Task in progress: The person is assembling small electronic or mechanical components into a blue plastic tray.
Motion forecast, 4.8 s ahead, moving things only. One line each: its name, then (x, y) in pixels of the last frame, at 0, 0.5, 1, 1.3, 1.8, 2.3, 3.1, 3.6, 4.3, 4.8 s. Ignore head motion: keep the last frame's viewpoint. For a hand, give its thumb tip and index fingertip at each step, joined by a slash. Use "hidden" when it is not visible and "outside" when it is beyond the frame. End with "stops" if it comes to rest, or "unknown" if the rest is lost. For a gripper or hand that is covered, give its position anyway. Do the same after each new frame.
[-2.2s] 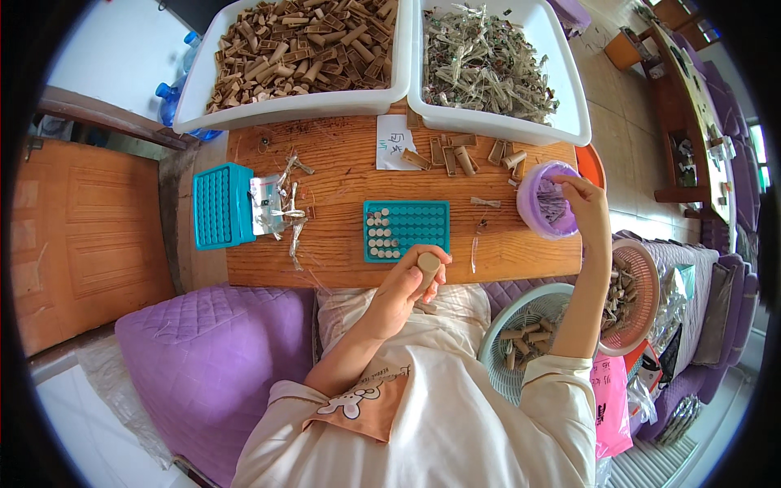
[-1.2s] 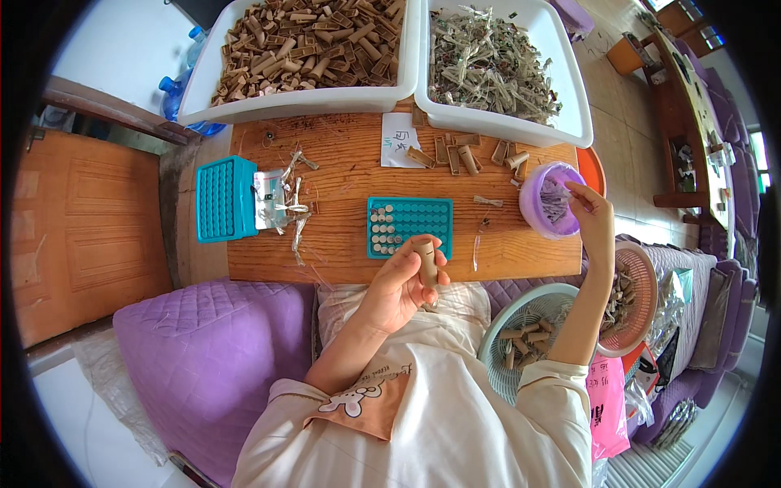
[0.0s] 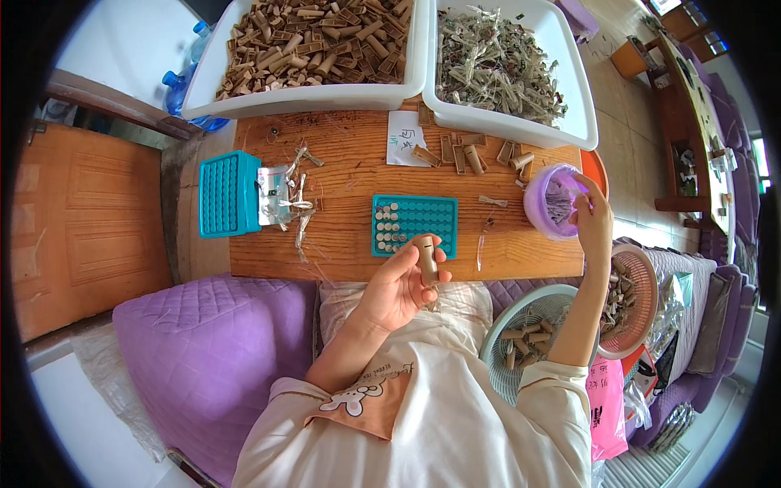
brown plastic cylinder casing: (427, 261) (428, 261) (433, 258) (433, 255) (443, 269) (462, 294) (474, 299) (464, 310) hidden hidden
small clear plastic tab: hidden hidden (565, 204) (490, 229) (454, 249) hidden hidden hidden hidden hidden
small circuit board with clear strip: (493, 201) (493, 201) (493, 201) (493, 201) (493, 201) (493, 201) (493, 201) (493, 201) (493, 201) (524, 217)
left hand: (408, 246)/(434, 239) (411, 245)/(435, 241) (415, 242)/(440, 239) (413, 238)/(445, 240) (422, 251)/(450, 252) (449, 271)/(472, 277) (463, 280)/(488, 278) (459, 296)/(482, 292) (512, 284)/(513, 265) (501, 250)/(506, 239)
right hand: (584, 195)/(574, 187) (575, 195)/(572, 195) (573, 194)/(568, 188) (500, 229)/(503, 214) (468, 253)/(472, 239) (484, 281)/(488, 276) (489, 290)/(495, 285) (483, 303)/(492, 302) (548, 335)/(551, 315) (555, 276)/(557, 261)

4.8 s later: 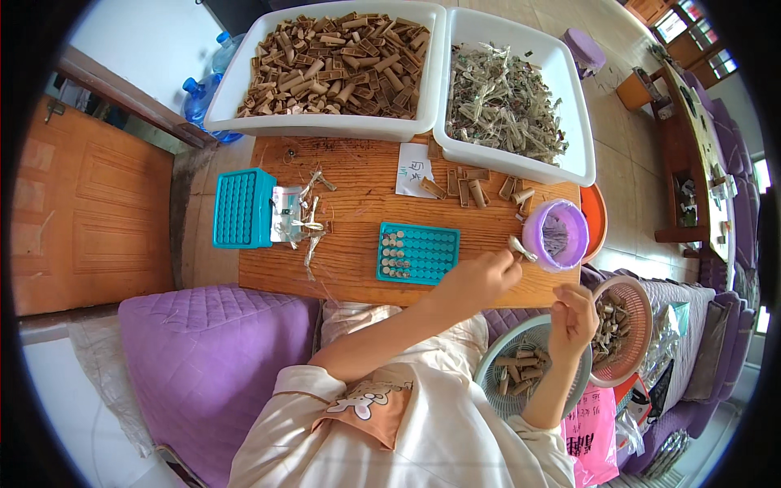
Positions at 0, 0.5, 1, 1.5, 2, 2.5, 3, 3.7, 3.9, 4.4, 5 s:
small circuit board with clear strip: (520, 249) (466, 301) (450, 296) (459, 286) (464, 282) (465, 277) (462, 299) (463, 293) (464, 292) (465, 281) (477, 277)
left hand: (497, 279)/(502, 269) (454, 311)/(461, 304) (455, 313)/(443, 283) (446, 298)/(447, 261) (452, 292)/(445, 278) (451, 296)/(444, 277) (448, 305)/(442, 290) (447, 302)/(441, 273) (447, 299)/(440, 269) (450, 292)/(452, 261) (372, 102)/(362, 67)
right hand: (547, 304)/(549, 290) (466, 313)/(468, 292) (451, 306)/(464, 292) (460, 297)/(472, 287) (473, 302)/(481, 298) (465, 307)/(482, 285) (452, 301)/(462, 287) (455, 301)/(467, 290) (453, 300)/(466, 285) (462, 289)/(474, 276) (470, 286)/(481, 272)

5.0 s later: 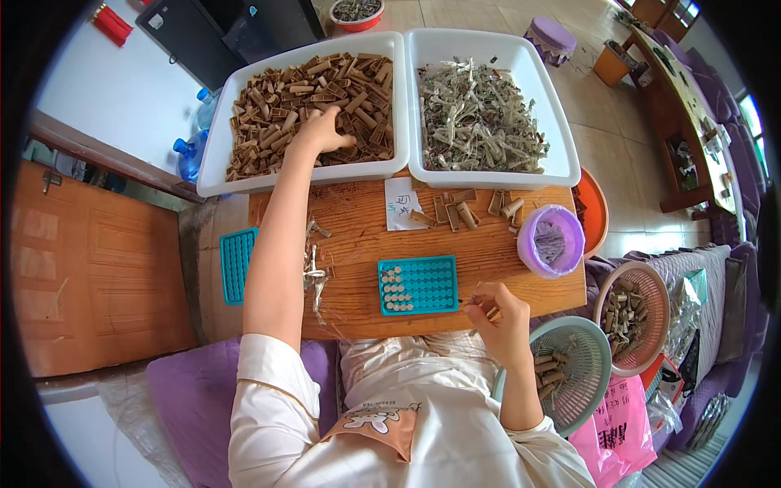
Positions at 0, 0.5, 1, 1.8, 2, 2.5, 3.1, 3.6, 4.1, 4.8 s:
small circuit board with clear strip: (471, 303) (472, 301) (474, 306) (471, 303) (466, 303) (449, 315) (447, 316) (443, 308) (436, 310) (428, 304)
brown plastic half shell: hidden hidden hidden (373, 214) (405, 248) (420, 305) (414, 309) (417, 298) (432, 304) (424, 301)
handful of brown plastic half shells: hidden (342, 118) (375, 209) (360, 227) stops
left hand: (354, 143)/(338, 110) (348, 130)/(340, 116) (388, 217)/(384, 197) (384, 222)/(368, 224) (414, 253)/(389, 221) (430, 313)/(438, 300) (430, 317)/(432, 297) (407, 304)/(415, 277) (429, 319)/(429, 286) (417, 302)/(424, 279)
right hand: (471, 308)/(478, 294) (469, 305)/(478, 293) (471, 308)/(479, 296) (469, 308)/(477, 297) (461, 310)/(471, 299) (445, 319)/(454, 306) (443, 321)/(452, 308) (443, 313)/(450, 307) (439, 316)/(446, 313) (443, 319)/(443, 295)

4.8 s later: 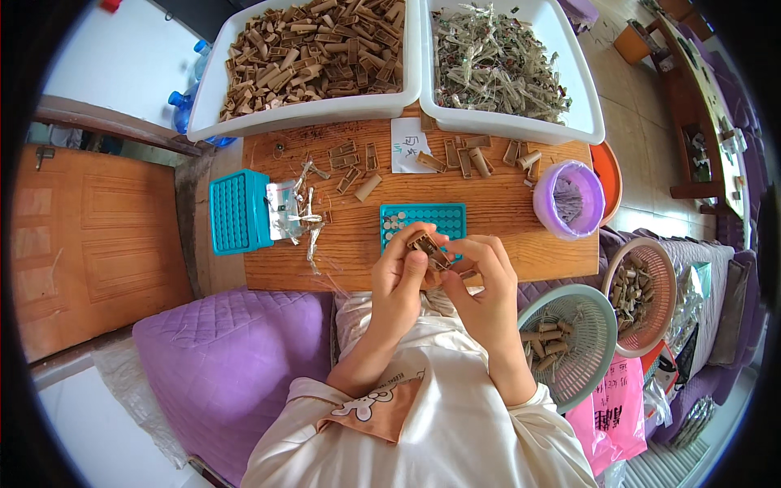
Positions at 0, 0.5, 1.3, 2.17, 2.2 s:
small circuit board with clear strip: (434, 255) (424, 249) (411, 244) (367, 255) (368, 256)
brown plastic half shell: (431, 251) (422, 246) (409, 241) (366, 253) (368, 254)
left hand: (423, 252)/(431, 227) (414, 248)/(417, 221) (400, 243)/(408, 216) (356, 248)/(356, 227) (359, 249)/(359, 227)
right hand: (451, 274)/(452, 246) (442, 268)/(446, 229) (428, 261)/(432, 220) (413, 219)/(410, 208) (412, 218)/(408, 208)

